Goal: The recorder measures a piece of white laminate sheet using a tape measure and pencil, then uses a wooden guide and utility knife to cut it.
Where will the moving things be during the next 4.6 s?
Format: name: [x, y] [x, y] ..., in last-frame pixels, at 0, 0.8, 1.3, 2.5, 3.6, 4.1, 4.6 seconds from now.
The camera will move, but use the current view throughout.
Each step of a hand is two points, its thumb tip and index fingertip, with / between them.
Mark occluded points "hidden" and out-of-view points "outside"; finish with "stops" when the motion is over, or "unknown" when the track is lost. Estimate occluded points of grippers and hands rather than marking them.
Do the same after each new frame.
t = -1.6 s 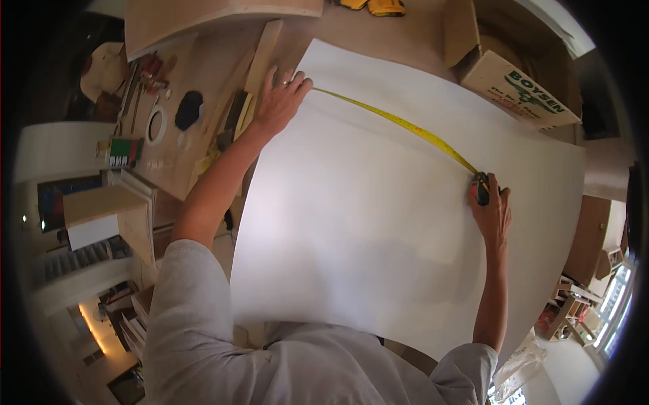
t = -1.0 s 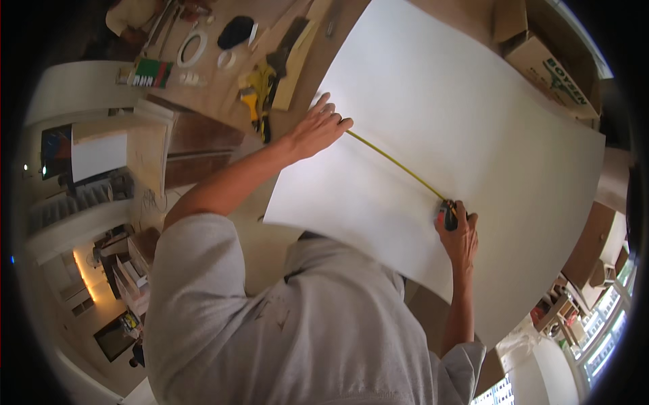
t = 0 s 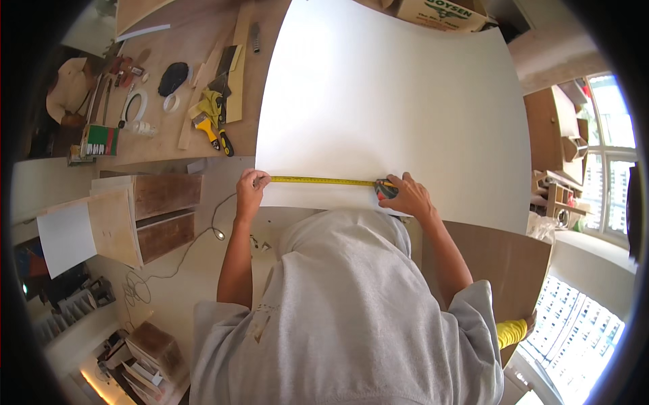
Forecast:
teal and orange tape measure with yellow blade: [386, 188] [386, 168] [385, 159] [410, 167] [416, 167] [424, 168] [425, 169]
yellow pencil: [390, 186] [390, 167] [390, 151] [412, 155] [421, 155] [430, 154] [428, 157]
left hand: [268, 176]/[265, 175] [269, 161]/[265, 160] [269, 146]/[268, 147] [259, 158]/[256, 160] [290, 160]/[293, 165] [258, 160]/[263, 163] [261, 156]/[266, 157]
right hand: [385, 201]/[391, 176] [385, 180]/[391, 157] [384, 167]/[390, 149] [407, 169]/[415, 159] [413, 166]/[426, 166] [419, 165]/[431, 163] [419, 168]/[431, 164]

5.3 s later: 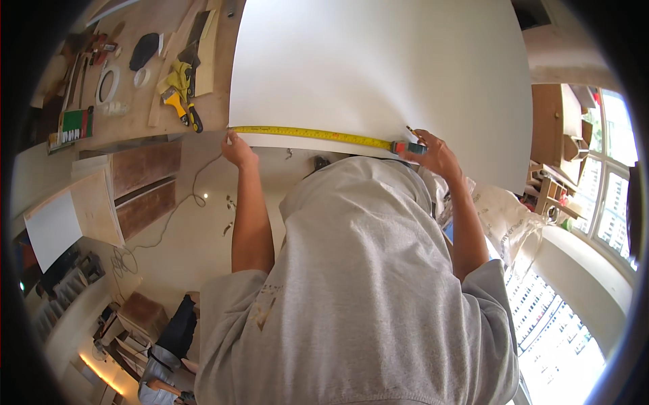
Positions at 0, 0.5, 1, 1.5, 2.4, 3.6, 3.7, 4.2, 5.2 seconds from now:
yellow pencil: [415, 134] [411, 137] [415, 138] [419, 130] [393, 163] [385, 160] [386, 159] [386, 159] [415, 130]
right hand: [403, 150]/[418, 130] [410, 156]/[416, 139] [411, 156]/[416, 138] [409, 151]/[419, 129] [383, 155]/[381, 152] [376, 153]/[375, 145] [376, 153]/[376, 144] [375, 153]/[373, 144] [401, 142]/[411, 127]

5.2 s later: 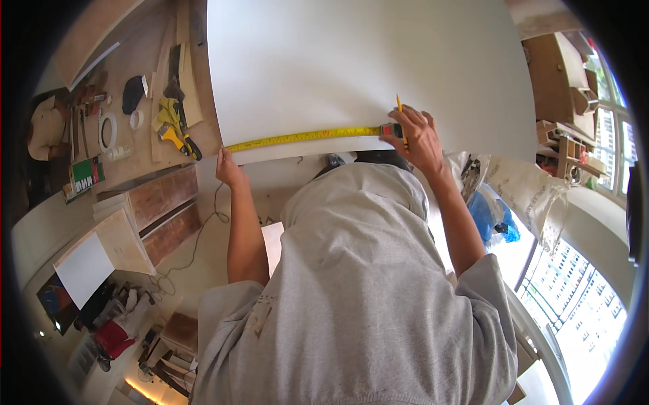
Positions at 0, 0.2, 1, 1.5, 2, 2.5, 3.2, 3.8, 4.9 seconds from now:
teal and orange tape measure with yellow blade: [393, 132] [387, 133] [349, 129] [396, 109] [401, 94] [424, 106] [424, 143] [400, 198] [401, 237]
yellow pencil: [401, 113] [397, 117] [368, 118] [416, 110] [419, 76] [434, 85] [445, 113] [464, 81] [490, 68]
left hand: [225, 146]/[224, 143] [220, 148]/[219, 145] [235, 151]/[198, 149] [227, 165]/[204, 145] [386, 118]/[365, 88] [442, 124]/[390, 80] [451, 142]/[405, 127] [417, 189]/[380, 185] [377, 231]/[383, 217]
right hand: [389, 129]/[395, 112] [391, 138]/[391, 122] [350, 136]/[355, 118] [394, 114]/[400, 99] [398, 95]/[404, 83] [415, 104]/[418, 93] [428, 128]/[421, 120] [454, 88]/[438, 84] [475, 66]/[452, 54]

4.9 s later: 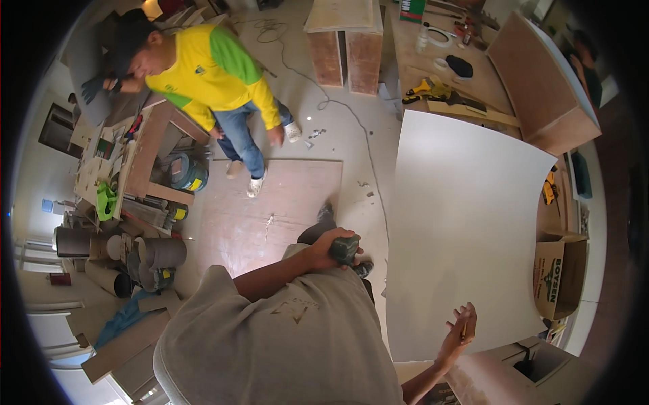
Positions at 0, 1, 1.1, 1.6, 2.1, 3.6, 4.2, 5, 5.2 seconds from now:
teal and orange tape measure with yellow blade: [344, 249] [292, 121] [291, 116] [313, 63] [341, 26] [349, 16] stops
yellow pencil: [465, 326] [375, 122] [371, 109] [387, 60] [382, 68] [412, 126] hidden hidden hidden
left hand: [351, 230]/[358, 238] [291, 115]/[301, 121] [290, 111]/[299, 116] [308, 62]/[316, 67] [346, 35]/[341, 25] [342, 31]/[345, 16] [338, 65]/[348, 60] [296, 83]/[302, 81] [294, 85]/[299, 84]
right hand: [470, 310]/[471, 301] [365, 133]/[369, 134] [364, 121]/[368, 121] [384, 66]/[388, 68] [380, 72]/[382, 75] [414, 118]/[414, 123] [406, 104]/[416, 112] [436, 108]/[440, 113] [430, 105]/[439, 113]

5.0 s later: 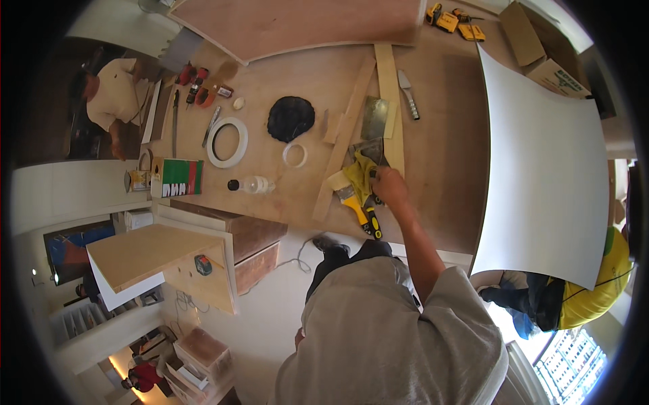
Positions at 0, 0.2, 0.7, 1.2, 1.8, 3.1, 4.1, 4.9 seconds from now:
silver metal scoring knife: [211, 126] [211, 126] [211, 126] [211, 126] [211, 126] [217, 129] [175, 130] [197, 209]
yellow rag bundled with a yellow-black cutter: [362, 174] [363, 171] [370, 164] [371, 159] [340, 154] hidden [321, 178] [321, 178]
left hand: [310, 327]/[304, 318] [311, 327]/[305, 319] [303, 310]/[293, 304] [319, 318]/[312, 313] [311, 313]/[306, 306] [275, 310]/[276, 308] [270, 299]/[270, 295] [281, 306]/[282, 301]
right hand: [373, 177]/[379, 171] [367, 185]/[379, 174] [378, 162]/[380, 160] [377, 173]/[384, 155] [340, 165]/[359, 145] [229, 112]/[226, 113] [206, 110]/[197, 108] [273, 189]/[257, 180]

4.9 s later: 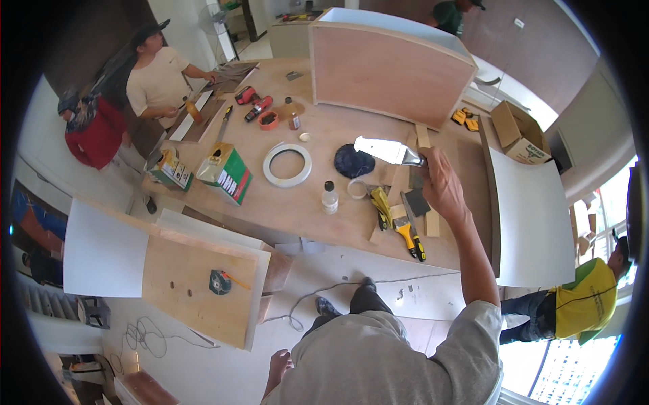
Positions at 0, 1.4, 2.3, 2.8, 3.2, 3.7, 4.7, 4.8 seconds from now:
silver metal scoring knife: [390, 152] [505, 189] [458, 196] [468, 220] [535, 271] [536, 249] [525, 270] [521, 289]
left hand: [289, 352]/[287, 347] [319, 314]/[316, 313] [299, 314]/[299, 312] [298, 313]/[298, 313] [317, 300]/[315, 305] [399, 265]/[394, 265] [466, 145]/[467, 128] [474, 132]/[475, 116]
right hand: [423, 166]/[423, 154] [504, 216]/[490, 215] [467, 219]/[441, 229] [447, 243]/[441, 231] [513, 271]/[512, 266] [521, 247]/[514, 252] [513, 270]/[506, 275] [509, 290]/[502, 295]

